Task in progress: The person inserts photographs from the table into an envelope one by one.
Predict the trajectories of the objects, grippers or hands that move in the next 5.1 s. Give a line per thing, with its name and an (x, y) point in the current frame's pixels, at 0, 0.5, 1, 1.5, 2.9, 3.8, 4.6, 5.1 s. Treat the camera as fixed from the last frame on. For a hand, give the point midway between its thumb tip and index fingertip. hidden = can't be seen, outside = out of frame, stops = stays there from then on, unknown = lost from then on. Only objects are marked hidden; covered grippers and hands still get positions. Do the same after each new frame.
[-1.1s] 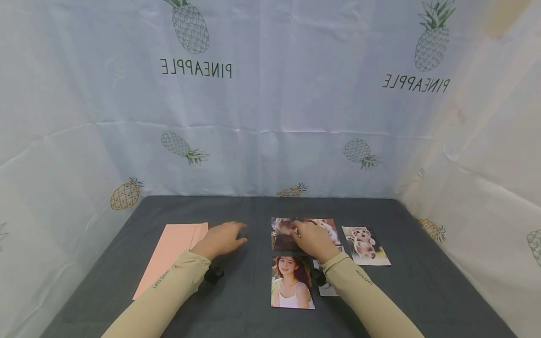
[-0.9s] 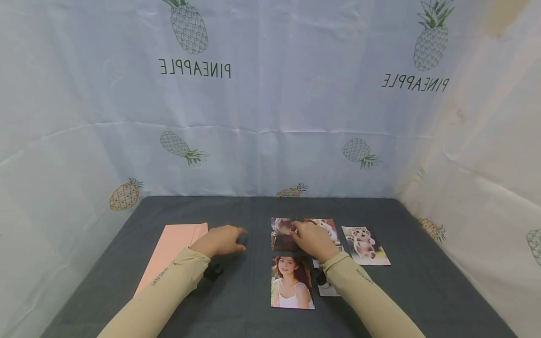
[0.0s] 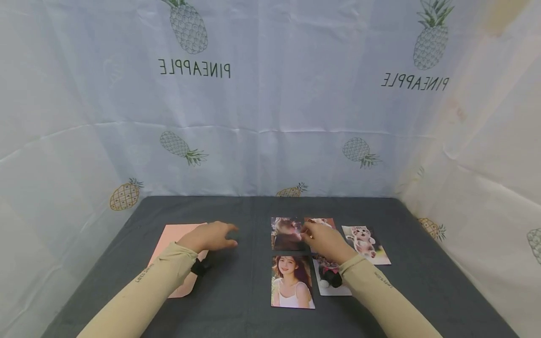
pink envelope: (171, 238) (171, 238) (171, 238) (181, 257) (189, 256) (210, 253) (225, 255) (234, 256)
left hand: (235, 240) (199, 238) (177, 246) (174, 264) (182, 263) (205, 262) (221, 263) (230, 264)
right hand: (302, 238) (351, 238) (364, 245) (360, 252) stops

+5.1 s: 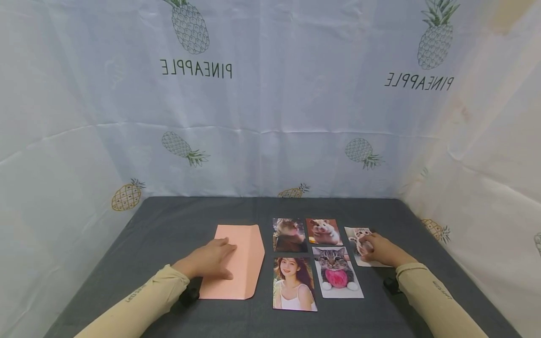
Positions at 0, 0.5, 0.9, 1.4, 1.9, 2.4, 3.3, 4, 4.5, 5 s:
white cub photo: (363, 246) (363, 246) (363, 246) (363, 246) (363, 246) (363, 246) (363, 246) (367, 247) (371, 244) (350, 224)
left hand: (232, 265) (238, 265) (242, 265) stops
right hand: (363, 255) (364, 254) (363, 255) (364, 255) (364, 255) (363, 251) (382, 239) (379, 241) (380, 233) (360, 211)

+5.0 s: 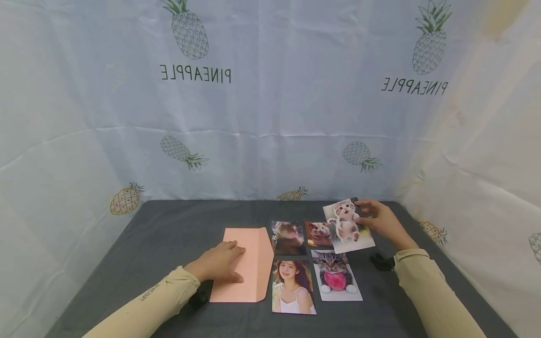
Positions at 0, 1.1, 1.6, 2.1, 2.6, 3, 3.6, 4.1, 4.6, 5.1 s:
white cub photo: (348, 226) (285, 250) (278, 257) (273, 258) (271, 258) stops
right hand: (357, 213) (294, 239) (287, 245) (282, 246) (280, 245) (278, 245) (276, 246) (274, 245) (277, 250) (278, 251)

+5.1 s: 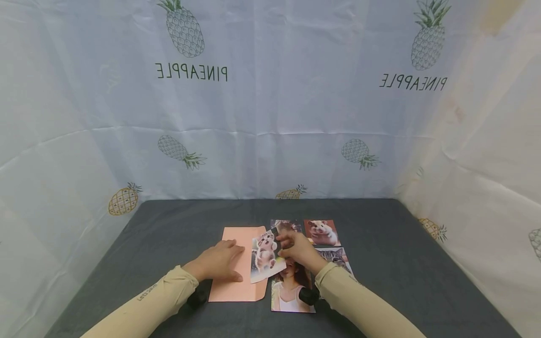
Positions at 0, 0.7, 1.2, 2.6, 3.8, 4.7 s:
white cub photo: (266, 256) (266, 255) (265, 255) (261, 258) (258, 261) (255, 262)
right hand: (277, 250) (276, 248) (275, 249) (270, 250) (263, 257) (257, 259)

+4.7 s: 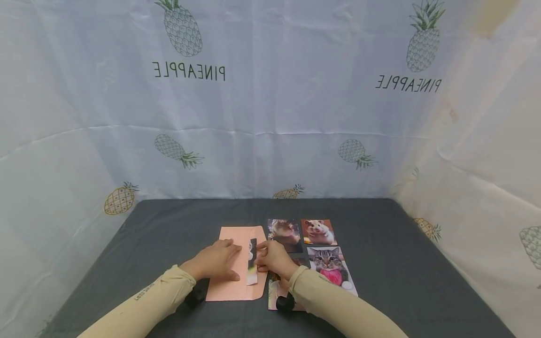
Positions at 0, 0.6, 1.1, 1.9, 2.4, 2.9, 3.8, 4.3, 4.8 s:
right hand: (254, 259) (251, 260) (250, 262) (250, 263) (249, 262) (253, 252) (322, 238) (344, 248) (342, 255)

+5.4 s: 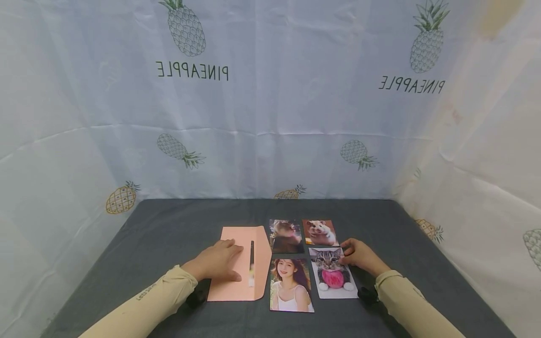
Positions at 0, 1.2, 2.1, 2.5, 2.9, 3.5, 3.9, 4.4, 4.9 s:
photo of tabby cat with pink ball: (333, 272) (333, 266) (312, 250) (292, 257) (282, 259) (274, 257) (272, 256) stops
right hand: (343, 258) (343, 246) (325, 230) (304, 235) (293, 237) (284, 237) (281, 235) (278, 232) (276, 234)

